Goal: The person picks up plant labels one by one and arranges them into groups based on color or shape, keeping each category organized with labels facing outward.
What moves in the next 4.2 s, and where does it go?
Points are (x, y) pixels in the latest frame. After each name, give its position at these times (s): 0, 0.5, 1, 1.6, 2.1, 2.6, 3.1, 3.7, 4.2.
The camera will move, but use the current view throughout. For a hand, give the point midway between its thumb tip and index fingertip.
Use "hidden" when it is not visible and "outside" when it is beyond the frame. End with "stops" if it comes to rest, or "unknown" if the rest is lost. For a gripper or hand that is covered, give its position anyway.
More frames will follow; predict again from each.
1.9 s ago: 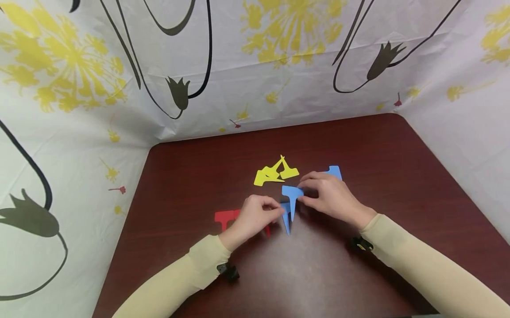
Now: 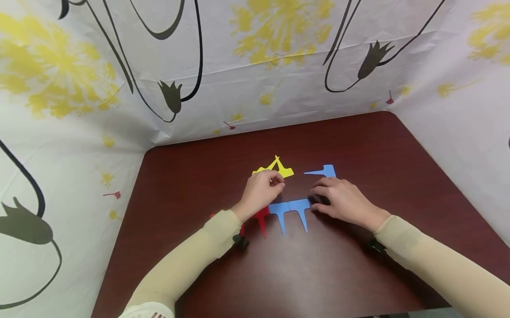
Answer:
blue plant label: (327, 171) (327, 171) (326, 172) (328, 173) (326, 164) (325, 166) (322, 175) (320, 188) (321, 202)
left hand: (288, 184) (309, 171) (316, 176) (317, 176) (319, 177) (322, 179) (314, 182) (318, 187) (297, 190)
right hand: (316, 202) (340, 204) (346, 204) (348, 201) (346, 185) (339, 168) (336, 176) (333, 188) (333, 199)

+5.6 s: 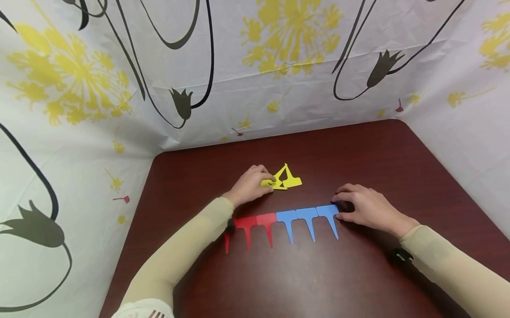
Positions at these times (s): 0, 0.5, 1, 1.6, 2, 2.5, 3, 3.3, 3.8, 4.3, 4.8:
yellow plant label: (268, 184) (275, 185) (281, 188) (283, 182) (296, 187) (304, 188) (324, 197) (337, 202) (346, 208) stops
left hand: (279, 186) (286, 190) (285, 192) (291, 184) (302, 190) (309, 197) (298, 189) (284, 186) (277, 183) (279, 185) (280, 186)
right hand: (340, 210) (339, 202) (331, 193) (315, 182) (309, 182) (312, 190) (334, 196) (348, 201) (358, 207) (361, 208) (361, 208)

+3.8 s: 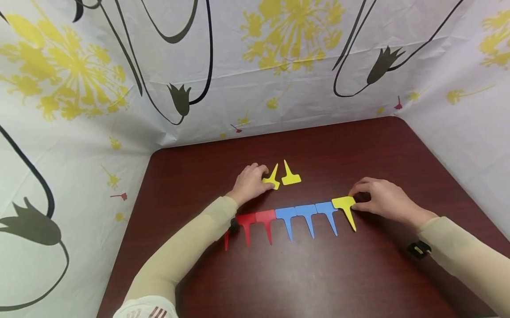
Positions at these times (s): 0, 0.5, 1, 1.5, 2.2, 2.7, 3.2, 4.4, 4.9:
yellow plant label: (272, 181) (272, 181) (272, 181) (278, 181) (284, 178) (285, 178) (283, 186) (283, 184) (285, 182)
right hand: (357, 204) (360, 205) (360, 205) (361, 204) (363, 202) (365, 201) (364, 199) (359, 195) (347, 192)

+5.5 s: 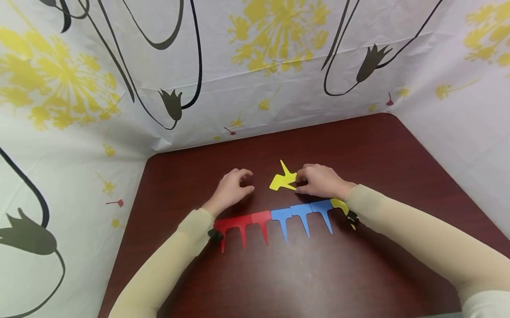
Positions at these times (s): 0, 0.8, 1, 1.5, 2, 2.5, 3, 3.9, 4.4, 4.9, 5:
yellow plant label: (279, 182) (279, 180) (283, 176) (336, 178) (366, 197) (364, 197) (372, 205) stops
left hand: (257, 181) (224, 195) (222, 196) (224, 194) (237, 194) (247, 197) (263, 191) (258, 192) (279, 181) (288, 178) (290, 179)
right hand: (302, 188) (298, 189) (302, 186) (352, 186) (382, 207) (376, 210) (351, 187) (296, 178) (303, 177) (301, 172) (300, 171)

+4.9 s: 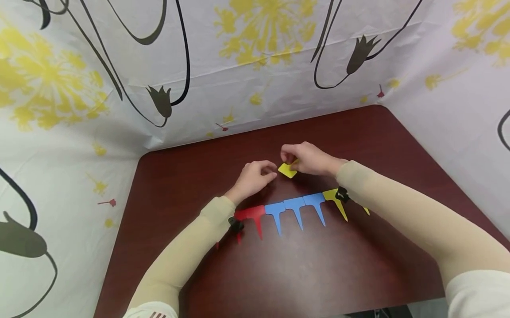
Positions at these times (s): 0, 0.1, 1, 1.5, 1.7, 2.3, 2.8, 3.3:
yellow plant label: (288, 170) (287, 169) (285, 187) (280, 183) (291, 177) (369, 184) (376, 184) (376, 184)
left hand: (281, 172) (283, 173) (280, 192) (274, 189) (279, 185) (268, 181) (248, 180) unknown
right hand: (293, 165) (292, 165) (293, 181) (298, 195) (309, 189) (385, 201) (390, 198) (390, 201)

